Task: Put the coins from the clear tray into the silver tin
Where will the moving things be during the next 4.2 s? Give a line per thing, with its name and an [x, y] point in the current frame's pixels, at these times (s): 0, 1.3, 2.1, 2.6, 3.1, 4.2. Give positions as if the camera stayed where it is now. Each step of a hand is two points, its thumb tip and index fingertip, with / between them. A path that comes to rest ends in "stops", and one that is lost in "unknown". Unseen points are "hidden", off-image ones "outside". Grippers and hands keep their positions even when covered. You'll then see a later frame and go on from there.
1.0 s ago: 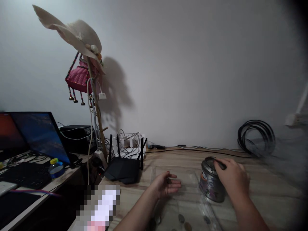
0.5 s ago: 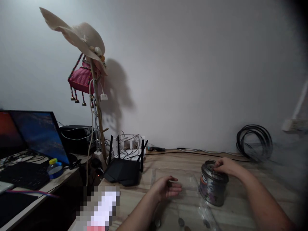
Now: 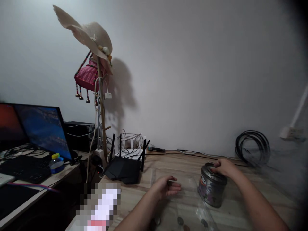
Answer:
coin: hidden [171, 181] [213, 167] hidden hidden hidden
left hand: [173, 178]/[176, 180] [162, 166]/[175, 173] [157, 164]/[167, 169] [166, 175]/[169, 176] outside outside
right hand: [212, 169]/[214, 169] [178, 183]/[173, 180] [214, 167]/[214, 169] outside unknown

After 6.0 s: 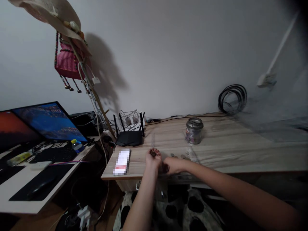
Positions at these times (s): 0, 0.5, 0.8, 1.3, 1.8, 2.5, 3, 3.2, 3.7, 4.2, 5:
handful of coins: [154, 153] [159, 146] [162, 139] [161, 139] [163, 140] [161, 140] [162, 139] [161, 139] [162, 140] stops
silver coin: hidden hidden hidden hidden hidden hidden hidden [165, 135] [185, 117] hidden hidden
silver coin: hidden hidden hidden hidden hidden hidden hidden hidden hidden [166, 134] [196, 120]
left hand: [153, 149]/[153, 150] [160, 142]/[161, 141] [164, 134]/[167, 140] [163, 136]/[164, 137] [166, 134]/[167, 138] [164, 135]/[165, 137] [166, 136]/[167, 136] [165, 134]/[166, 136] [165, 136]/[168, 137] [166, 133]/[168, 136] [165, 140]/[167, 137]
right hand: [168, 175]/[166, 174] [171, 155]/[168, 155] [162, 135]/[163, 135] [191, 117]/[192, 118] [180, 121]/[178, 121] [187, 119]/[186, 118] unknown

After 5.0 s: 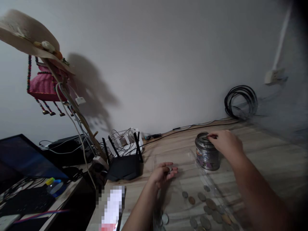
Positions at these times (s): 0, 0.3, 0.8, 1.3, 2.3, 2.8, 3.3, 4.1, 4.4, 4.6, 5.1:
silver coin: hidden hidden hidden hidden hidden [171, 168] [173, 154] hidden hidden hidden hidden
left hand: [170, 171]/[172, 163] [171, 168]/[170, 160] [169, 167]/[173, 164] [170, 168]/[172, 165] [171, 175]/[175, 166] [173, 169]/[174, 164] [170, 165]/[174, 163] [161, 156]/[171, 160] stops
right hand: [209, 137]/[208, 136] [190, 140]/[187, 139] [181, 148]/[179, 149] [206, 136]/[207, 136] [203, 136]/[201, 136] [195, 137]/[192, 135] [178, 155]/[174, 155] [172, 165]/[170, 165] [174, 160]/[173, 160] [200, 137]/[199, 137] [193, 140]/[190, 137]

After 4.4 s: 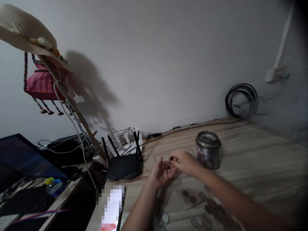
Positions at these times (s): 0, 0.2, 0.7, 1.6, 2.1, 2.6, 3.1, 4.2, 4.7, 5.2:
handful of coins: hidden hidden hidden hidden hidden hidden hidden [174, 207] [179, 210] [167, 207]
left hand: [164, 157]/[172, 162] [165, 158]/[174, 162] [163, 157]/[173, 161] [168, 160]/[172, 160] [189, 207]/[188, 196] outside [203, 225]/[202, 230] [172, 197]/[171, 197] [175, 199]/[178, 196] [165, 197]/[165, 198]
right hand: [175, 159]/[174, 160] [200, 136]/[200, 136] [193, 139]/[191, 136] [207, 135]/[208, 135] [191, 207]/[187, 197] outside outside outside [199, 212]/[197, 211] outside

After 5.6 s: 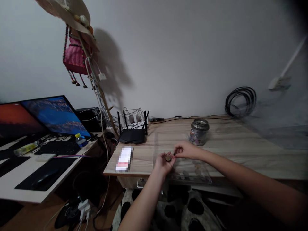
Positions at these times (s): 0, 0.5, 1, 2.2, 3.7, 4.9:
handful of coins: [168, 158] [160, 155] [165, 147] [166, 138] stops
left hand: [166, 153]/[168, 152] [161, 151]/[161, 151] [168, 144]/[169, 144] [169, 131]/[172, 134] stops
right hand: [176, 158]/[174, 157] [181, 176]/[174, 174] [174, 152]/[173, 152] [169, 134]/[167, 134] [178, 126]/[177, 126] [172, 130]/[172, 132]

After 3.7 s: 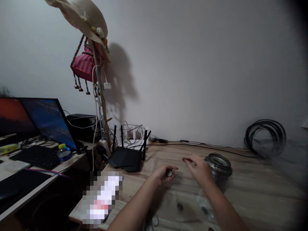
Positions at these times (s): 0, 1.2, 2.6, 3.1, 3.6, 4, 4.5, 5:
right hand: [188, 160]/[185, 160] [178, 164]/[177, 166] [201, 157]/[200, 156] [217, 157]/[219, 156] [177, 167]/[174, 166] [221, 158]/[221, 157] [189, 160]/[186, 158] [201, 156]/[199, 155]

